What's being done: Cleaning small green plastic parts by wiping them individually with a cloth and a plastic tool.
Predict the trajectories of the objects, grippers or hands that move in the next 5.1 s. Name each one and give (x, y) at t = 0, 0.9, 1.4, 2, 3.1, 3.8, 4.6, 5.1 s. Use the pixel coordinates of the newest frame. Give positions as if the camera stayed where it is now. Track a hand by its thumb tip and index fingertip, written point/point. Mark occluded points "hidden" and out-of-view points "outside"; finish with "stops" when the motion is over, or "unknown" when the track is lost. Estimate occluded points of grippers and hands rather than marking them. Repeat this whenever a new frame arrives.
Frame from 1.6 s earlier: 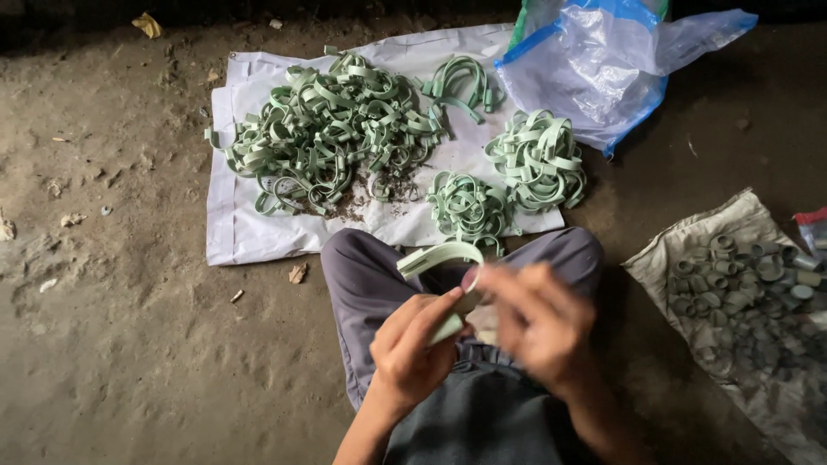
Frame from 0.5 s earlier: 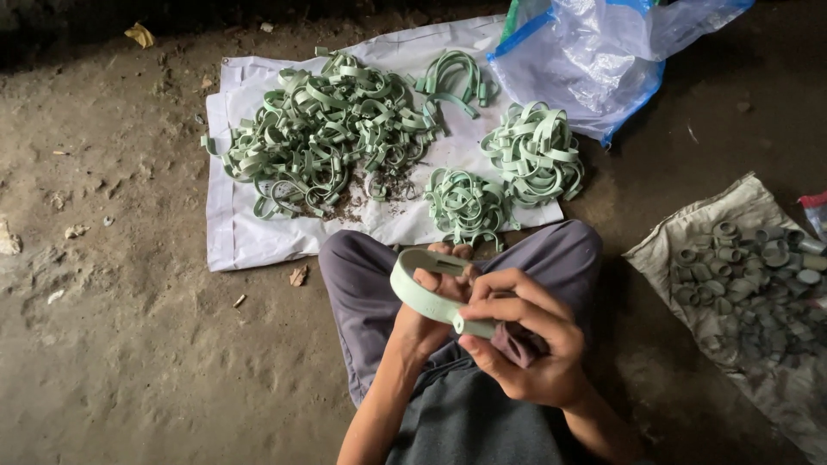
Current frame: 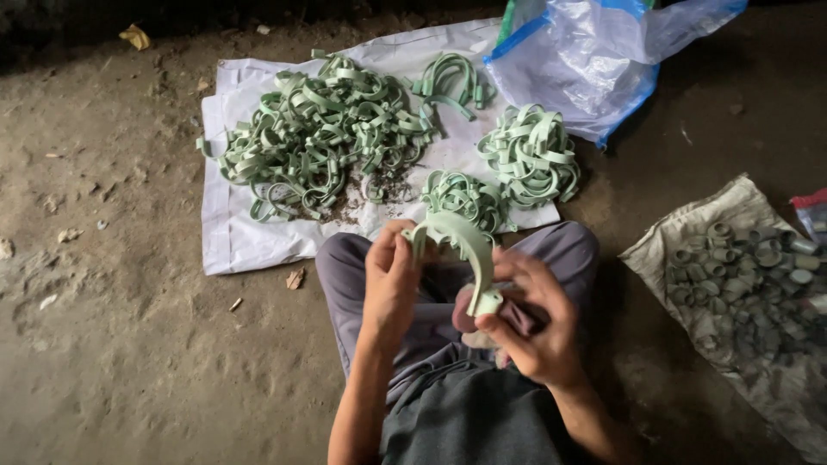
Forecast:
curved green plastic clamp: (465, 238) (471, 276) (453, 277) (468, 306) (451, 285) (449, 273) (452, 272) (438, 260)
stained pink and beige cloth: (498, 319) (491, 316) (512, 320) (533, 299) (486, 259) (472, 278) (478, 279) (467, 285)
left hand: (406, 238)/(419, 232) (462, 278)/(479, 246) (440, 293)/(436, 261) (430, 289)/(452, 302) (441, 286)/(465, 290) (442, 285)/(467, 290) (444, 289)/(467, 299) (428, 280)/(449, 292)
right hand: (480, 319)/(498, 254) (487, 325)/(488, 299) (526, 314)/(541, 306) (541, 286)/(546, 271) (456, 240)/(455, 236) (445, 253)/(443, 247) (456, 248)/(450, 250) (442, 276)/(435, 276)

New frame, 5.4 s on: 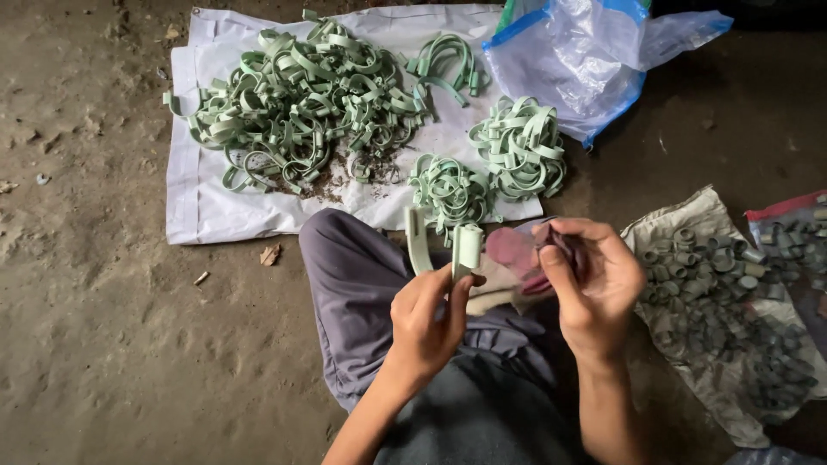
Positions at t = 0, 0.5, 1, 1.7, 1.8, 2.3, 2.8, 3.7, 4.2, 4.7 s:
curved green plastic clamp: (446, 253) (471, 272) (482, 274) (471, 256) (478, 258) (479, 244) (446, 237) (472, 249) (416, 242) (516, 174)
stained pink and beige cloth: (519, 261) (521, 283) (519, 293) (524, 282) (533, 276) (537, 275) (545, 293) (507, 256) (487, 275) (463, 291)
left hand: (470, 276)/(470, 265) (469, 306)/(478, 307) (472, 317)/(489, 311) (454, 298)/(469, 302) (459, 301)/(474, 298) (474, 285)/(479, 290) (456, 275)/(465, 277) (461, 302)/(472, 296) (392, 253)/(373, 232) (438, 305)/(438, 303)
right hand: (546, 244)/(551, 231) (535, 289)/(534, 242) (513, 284)/(530, 282) (529, 276)/(541, 249) (544, 278)/(539, 266) (545, 293)/(516, 285) (568, 308)/(564, 298) (490, 242)/(492, 206) (445, 255)/(445, 247) (508, 209)/(503, 200)

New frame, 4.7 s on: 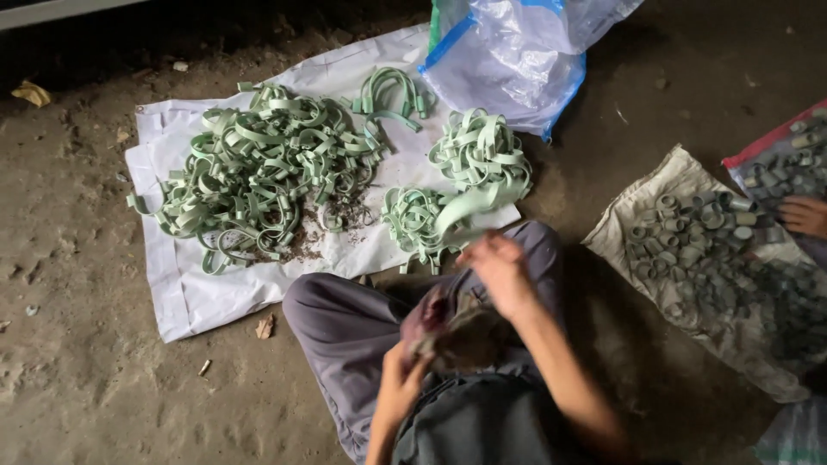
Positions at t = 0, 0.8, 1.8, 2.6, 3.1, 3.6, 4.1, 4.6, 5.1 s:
curved green plastic clamp: (468, 209) (496, 172) (495, 164) hidden hidden hidden hidden hidden hidden
stained pink and beige cloth: (452, 331) (355, 360) (363, 372) (398, 321) (367, 284) (395, 268) (392, 264) (376, 310) (371, 317)
left hand: (431, 352)/(431, 349) (320, 392)/(308, 375) (327, 400)/(323, 378) (367, 351)/(337, 367) (183, 334)/(193, 333) (220, 387)/(195, 354) (197, 340)/(194, 339) (270, 344)/(275, 338) (272, 294)/(282, 273)
right hand: (470, 245)/(463, 238) (508, 164)/(515, 168) (498, 159)/(511, 168) (459, 310)/(459, 293) (504, 186)/(503, 173) (609, 229)/(630, 169) (515, 166)/(502, 161) (511, 246)/(487, 188) (387, 306)/(393, 292)

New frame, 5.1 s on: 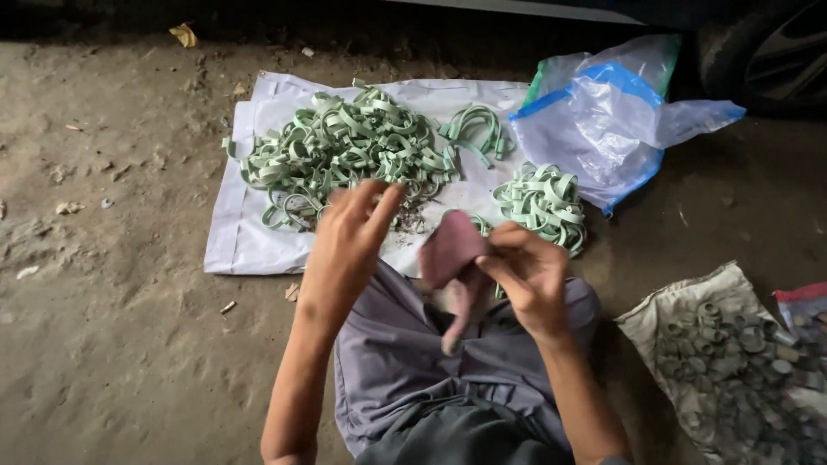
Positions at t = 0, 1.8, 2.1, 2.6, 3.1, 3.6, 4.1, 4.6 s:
stained pink and beige cloth: (456, 265) hidden (584, 370) (455, 331) (473, 348) (475, 336) (461, 342) (424, 375)
curved green plastic clamp: hidden (360, 164) (408, 194) (463, 287) (468, 290) (467, 282) (456, 285) (426, 304)
left hand: (392, 213)/(413, 194) (360, 176)/(359, 180) (396, 222)/(397, 211) (453, 336)/(459, 309) (461, 333)/(462, 303) (460, 325)/(460, 301) (448, 326)/(446, 306) (423, 348)/(418, 327)

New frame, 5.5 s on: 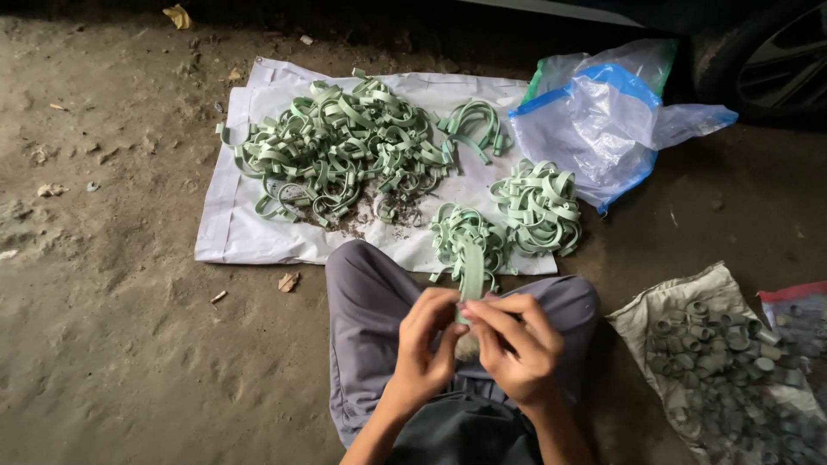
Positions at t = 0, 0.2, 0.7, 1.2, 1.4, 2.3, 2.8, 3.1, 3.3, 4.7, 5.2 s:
stained pink and beige cloth: (473, 338) (477, 330) (512, 315) (495, 320) (510, 321) (505, 325) (504, 329) (512, 315) (508, 323) (507, 318) (500, 319)
curved green plastic clamp: (472, 276) (479, 269) (495, 278) (483, 276) (496, 292) (494, 277) (496, 288) (476, 284) (482, 290) (464, 277) (455, 279)
left hand: (462, 320)/(463, 302) (465, 312)/(465, 294) (478, 313)/(486, 296) (476, 299)/(479, 298) (478, 307)/(485, 308) (485, 304)/(490, 305) (485, 306)/(485, 312) (467, 306)/(475, 294) (465, 303)/(480, 301) (468, 298)/(476, 291) (469, 304)/(473, 295)
right hand: (474, 314)/(472, 301) (479, 304)/(475, 295) (510, 280)/(505, 275) (494, 287)/(490, 274) (513, 283)/(509, 275) (503, 293)/(498, 284) (512, 290)/(516, 292) (528, 294)/(531, 288) (500, 288)/(504, 281) (518, 287)/(517, 281) (501, 277)/(501, 273)

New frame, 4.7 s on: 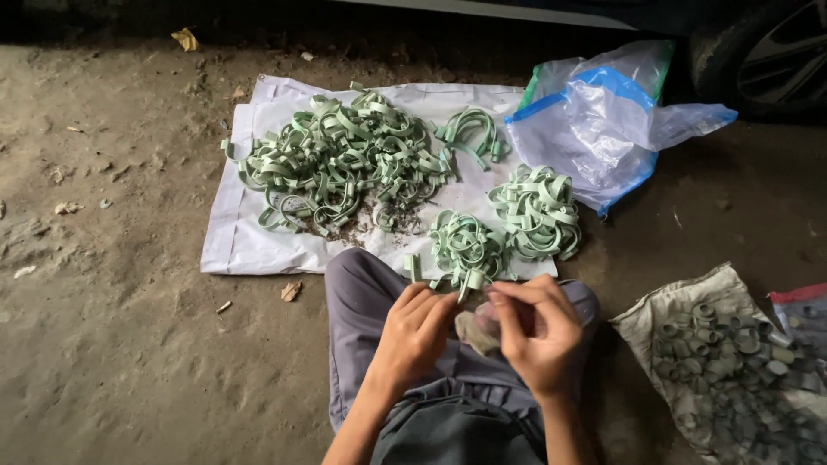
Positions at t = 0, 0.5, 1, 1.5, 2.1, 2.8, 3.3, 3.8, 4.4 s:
stained pink and beige cloth: (485, 324) (478, 325) (490, 327) (479, 331) (495, 305) (495, 307) (490, 340) (470, 297) (472, 321)
curved green plastic clamp: (445, 284) (435, 286) (460, 286) (478, 291) (477, 287) (478, 279) (479, 285) (466, 281) (460, 286)
left hand: (449, 305)/(456, 297) (449, 311)/(454, 302) (448, 309)/(458, 314) (442, 296)/(446, 285) (470, 315)/(479, 325) (473, 311)/(471, 328) (474, 319)/(468, 332) (464, 318)/(460, 323) (461, 314)/(468, 309)
right hand: (495, 292)/(494, 287) (478, 284)/(478, 280) (482, 303)/(477, 300) (487, 282)/(485, 276) (487, 272)/(486, 268) (480, 278)/(473, 274) (480, 287)/(477, 283) (472, 274)/(471, 271) (463, 281)/(459, 280)

